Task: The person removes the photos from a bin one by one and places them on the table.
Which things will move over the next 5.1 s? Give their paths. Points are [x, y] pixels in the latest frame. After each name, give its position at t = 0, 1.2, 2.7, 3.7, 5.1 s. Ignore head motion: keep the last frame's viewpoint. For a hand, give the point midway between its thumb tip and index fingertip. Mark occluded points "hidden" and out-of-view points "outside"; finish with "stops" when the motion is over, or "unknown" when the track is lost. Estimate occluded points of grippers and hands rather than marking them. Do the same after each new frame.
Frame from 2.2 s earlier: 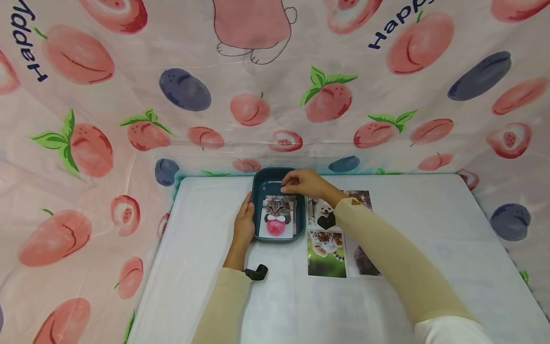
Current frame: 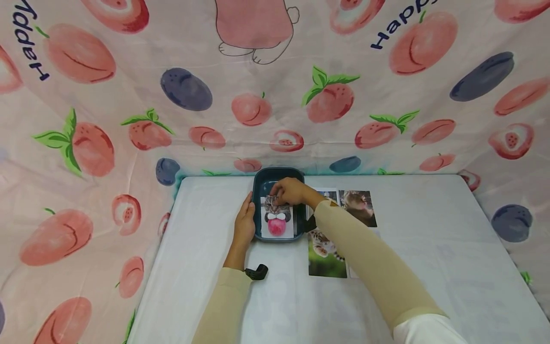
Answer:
photo of tabby cat with pink ball: [277, 216] [336, 216] [400, 246] stops
right hand: [275, 200] [335, 198] [394, 227] [395, 233] [339, 198]

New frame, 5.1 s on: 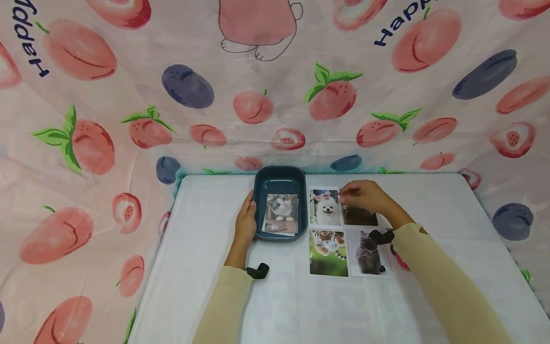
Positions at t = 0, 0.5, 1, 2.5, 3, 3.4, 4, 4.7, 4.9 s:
photo of gray and white kitten: [282, 213] [282, 213] [282, 213] [280, 213] [296, 201] [329, 195] [376, 200] [398, 207] [396, 207]
right hand: [340, 197] [295, 184] [272, 186] [276, 196] [298, 180] [332, 174] [372, 180] [389, 188] [387, 189]

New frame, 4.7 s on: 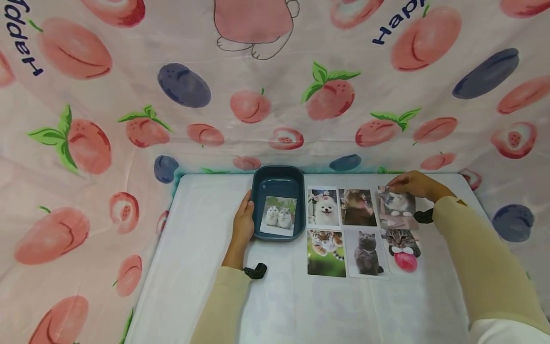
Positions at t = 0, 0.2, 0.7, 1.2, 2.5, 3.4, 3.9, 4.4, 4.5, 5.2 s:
photo of two white fluffy animals: [278, 216] [278, 216] [278, 216] [278, 216] [278, 216] [276, 218] [276, 210] [337, 207] [353, 210] [436, 235]
right hand: [388, 188] [386, 189] [384, 188] [382, 184] [274, 197] [273, 203] [276, 193] [331, 187] [345, 190] [427, 215]

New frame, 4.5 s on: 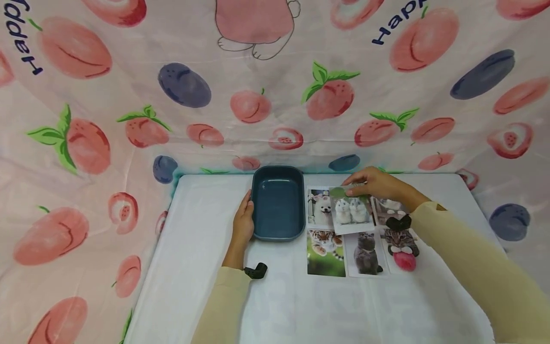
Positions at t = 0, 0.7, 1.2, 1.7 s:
photo of two white fluffy animals: [352, 209] [435, 234] [443, 243] [442, 242]
right hand: [344, 190] [425, 215] [435, 223] [433, 222]

